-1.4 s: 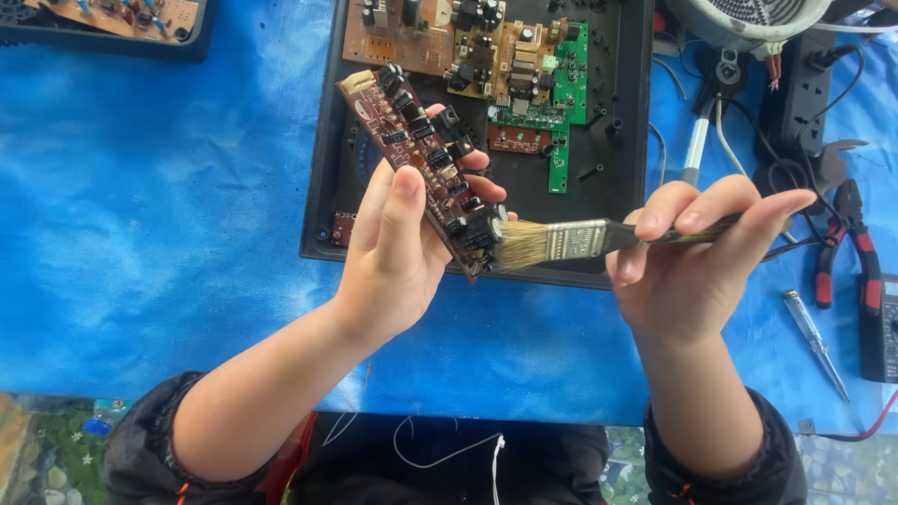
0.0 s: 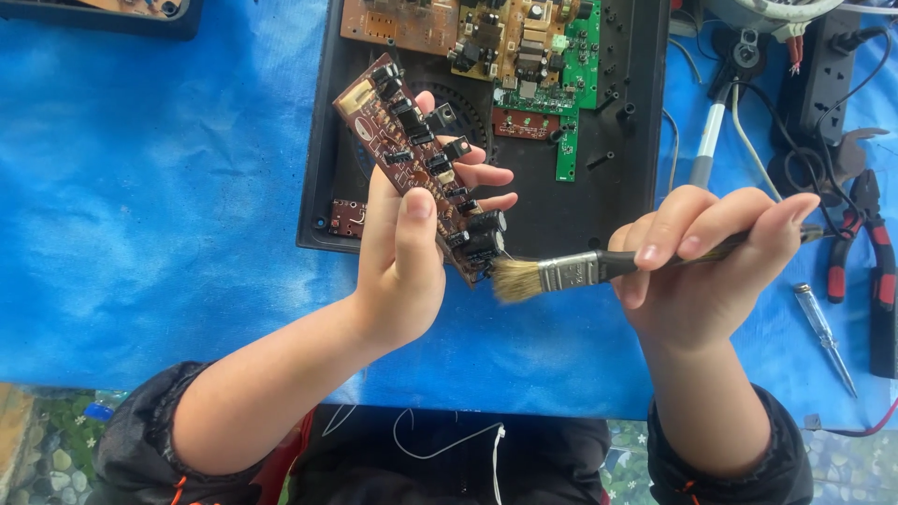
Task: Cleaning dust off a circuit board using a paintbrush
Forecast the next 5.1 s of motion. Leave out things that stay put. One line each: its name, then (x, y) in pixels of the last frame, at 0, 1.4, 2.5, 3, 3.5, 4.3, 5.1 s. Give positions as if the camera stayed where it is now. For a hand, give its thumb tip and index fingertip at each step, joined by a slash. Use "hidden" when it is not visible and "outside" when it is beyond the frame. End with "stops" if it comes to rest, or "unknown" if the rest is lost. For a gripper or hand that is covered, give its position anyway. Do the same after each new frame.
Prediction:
brown circuit board with capacitors: (420, 166) (431, 177) (438, 159) (438, 163) (431, 159) (433, 162) (459, 177)
black-handled paintbrush: (638, 261) (633, 249) (633, 236) (634, 235) (634, 245) (630, 244) (621, 262)
left hand: (427, 195)/(425, 107) (435, 206)/(444, 115) (386, 155)/(503, 133) (382, 162)/(517, 147) (375, 169)/(501, 140) (378, 173)/(486, 130) (414, 194)/(505, 172)
right hand: (802, 210)/(685, 256) (784, 195)/(671, 235) (797, 218)/(681, 229) (796, 209)/(677, 231) (795, 259)/(666, 243) (789, 209)/(675, 243) (744, 301)/(662, 261)

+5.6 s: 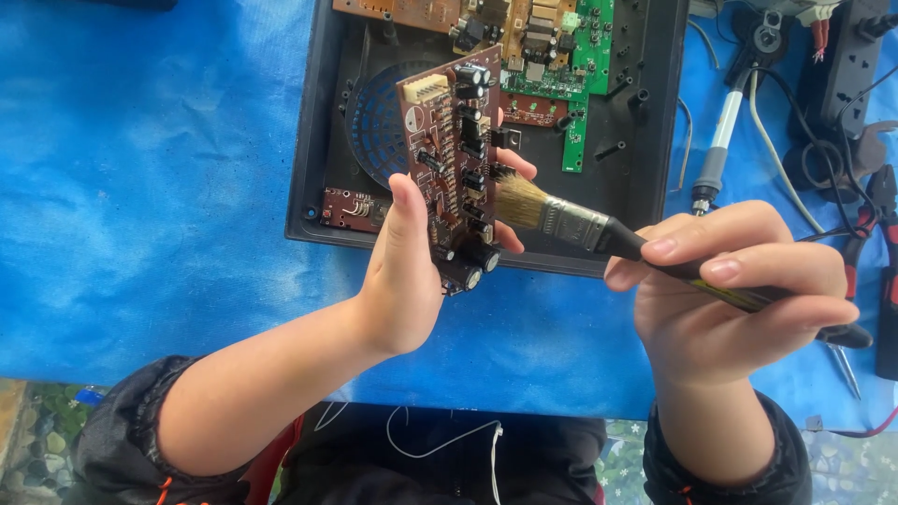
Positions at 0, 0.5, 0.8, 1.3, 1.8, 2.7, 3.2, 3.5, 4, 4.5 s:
brown circuit board with capacitors: (455, 163) (463, 168) (476, 180) (486, 188) (483, 183) (477, 183) (478, 185) (476, 184) (506, 201) (509, 214)
black-handled paintbrush: (652, 254) (646, 268) (620, 263) (647, 234) (624, 277) (651, 234) (658, 259) (660, 250) (642, 298) (631, 264)
left hand: (401, 180)/(513, 159) (409, 187)/(522, 174) (422, 208)/(522, 174) (436, 214)/(526, 180) (426, 193)/(531, 181) (418, 174)/(534, 175) (423, 175)/(545, 179) (423, 175)/(548, 182) (448, 197)/(560, 208) (436, 199)/(542, 214)
right hand: (838, 312)/(717, 271) (835, 296)/(694, 273) (792, 314)/(665, 303) (829, 301)/(723, 301) (807, 296)/(676, 299) (812, 301)/(703, 279) (849, 317)/(721, 276) (845, 304)/(717, 277) (846, 339)/(695, 331) (843, 389)/(668, 340)

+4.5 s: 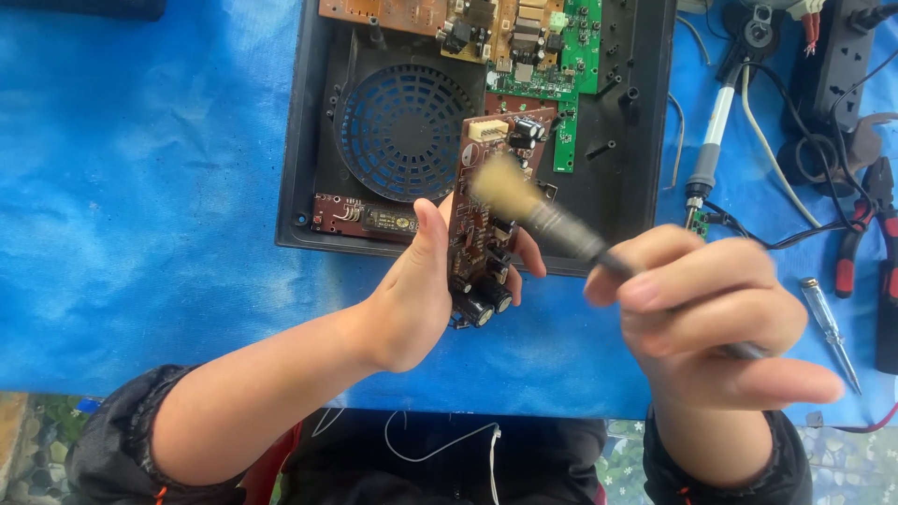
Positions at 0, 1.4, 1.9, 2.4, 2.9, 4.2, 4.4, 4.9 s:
brown circuit board with capacitors: (494, 219) (496, 217) (486, 208) (476, 205) (477, 206) (441, 180) stops
black-handled paintbrush: (617, 267) (639, 243) (611, 274) (642, 265) (642, 249) (631, 264) (627, 267) (621, 294)
left hand: (418, 207)/(529, 217) (429, 209)/(540, 204) (421, 204)/(533, 207) (413, 197)/(539, 212) (414, 198)/(535, 192) (373, 166)/(526, 176) (377, 157)/(524, 160) (377, 152)/(530, 185)
right hand: (829, 391)/(656, 342) (856, 405)/(661, 321) (827, 329)/(644, 321) (888, 353)/(677, 312) (865, 331)/(661, 309) (831, 250)/(657, 280) (834, 274)/(656, 288) (817, 356)/(646, 329)

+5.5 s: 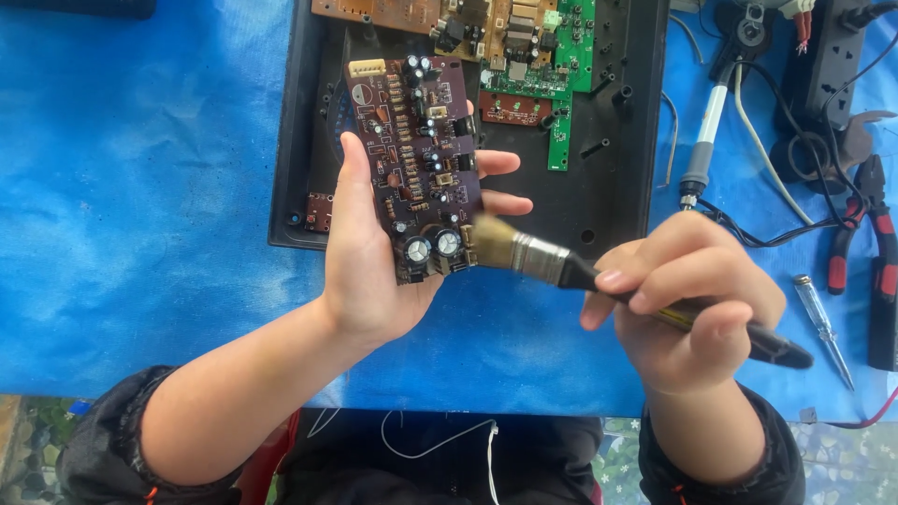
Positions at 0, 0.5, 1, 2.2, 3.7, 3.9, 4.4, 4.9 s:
brown circuit board with capacitors: (418, 166) (417, 178) (416, 174) (493, 218) (498, 224) (497, 221) (507, 240) (504, 233)
black-handled paintbrush: (615, 283) (556, 313) (608, 275) (604, 306) (622, 298) (639, 282) (662, 285) (671, 245)
left hand: (349, 137)/(490, 145) (355, 145)/(491, 171) (357, 151)/(464, 129) (456, 211)/(533, 221) (437, 217)/(538, 229) (430, 215)/(544, 222) (463, 246)/(555, 191) (467, 237)/(547, 215)
right hand: (736, 305)/(636, 301) (667, 340)/(591, 332) (775, 306)/(656, 308) (788, 318)/(644, 337) (831, 367)/(669, 328) (857, 386)/(694, 328) (889, 384)/(691, 355) (864, 301)/(720, 308)

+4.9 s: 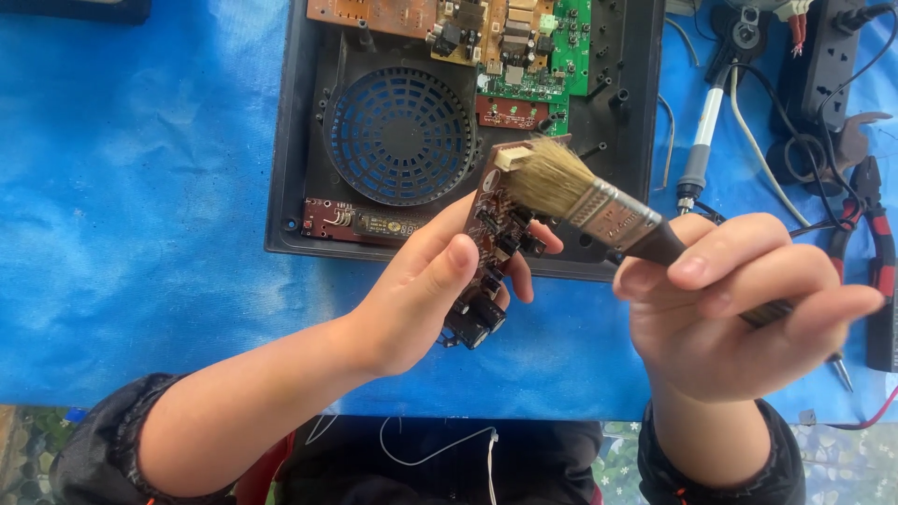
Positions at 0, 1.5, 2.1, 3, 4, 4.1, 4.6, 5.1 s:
brown circuit board with capacitors: (502, 238) (496, 237) (499, 238) (494, 230) (472, 214) (468, 213) (471, 209) (460, 203)
black-handled paintbrush: (669, 250) (689, 246) (686, 242) (671, 261) (581, 290) (575, 300) (576, 345) (625, 337)
left hand: (466, 244)/(545, 219) (454, 229)/(543, 210) (467, 230)/(547, 200) (459, 224)/(533, 203) (429, 201)/(515, 195) (426, 199)/(526, 217) (429, 196)/(513, 193) (400, 186)/(527, 209)
right hand: (863, 305)/(719, 312) (889, 296)/(750, 300) (884, 283)/(755, 288) (883, 383)/(733, 323) (640, 474)/(556, 381) (637, 480)/(551, 390) (670, 488)/(559, 430) (848, 392)/(620, 376)

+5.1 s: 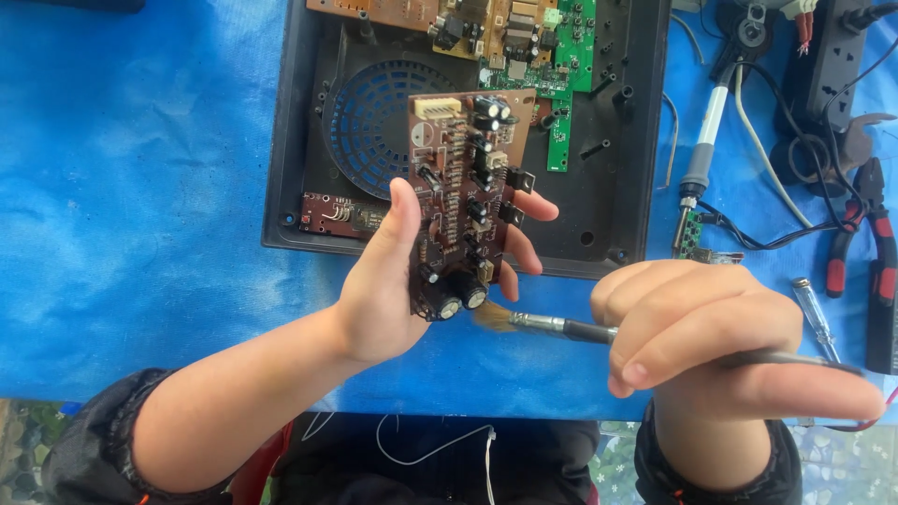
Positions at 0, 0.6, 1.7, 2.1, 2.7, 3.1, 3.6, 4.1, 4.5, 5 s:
brown circuit board with capacitors: (463, 199) (441, 188) (452, 200) (468, 231) (469, 243) (464, 246) (456, 230) (457, 207) (454, 204) (450, 202)
black-handled paintbrush: (631, 338) (627, 322) (629, 239) (586, 245) (583, 252) (580, 255) (577, 254) (573, 251) stops
left hand: (402, 180)/(531, 206) (376, 163)/(518, 187) (377, 180)/(538, 206) (396, 235)/(543, 235) (401, 270)/(547, 251) (396, 291)/(539, 226) (385, 253)/(538, 222) (385, 184)/(545, 222) (382, 179)/(542, 222) (376, 188)/(542, 218)
right hand: (864, 399)/(625, 378) (845, 378)/(635, 357) (531, 298)/(545, 290) (488, 306)/(519, 284) (489, 309)/(514, 278) (485, 305)/(516, 279) (493, 301)/(513, 275) (497, 281)/(498, 281) (498, 288)/(496, 273) (489, 318)/(502, 274)

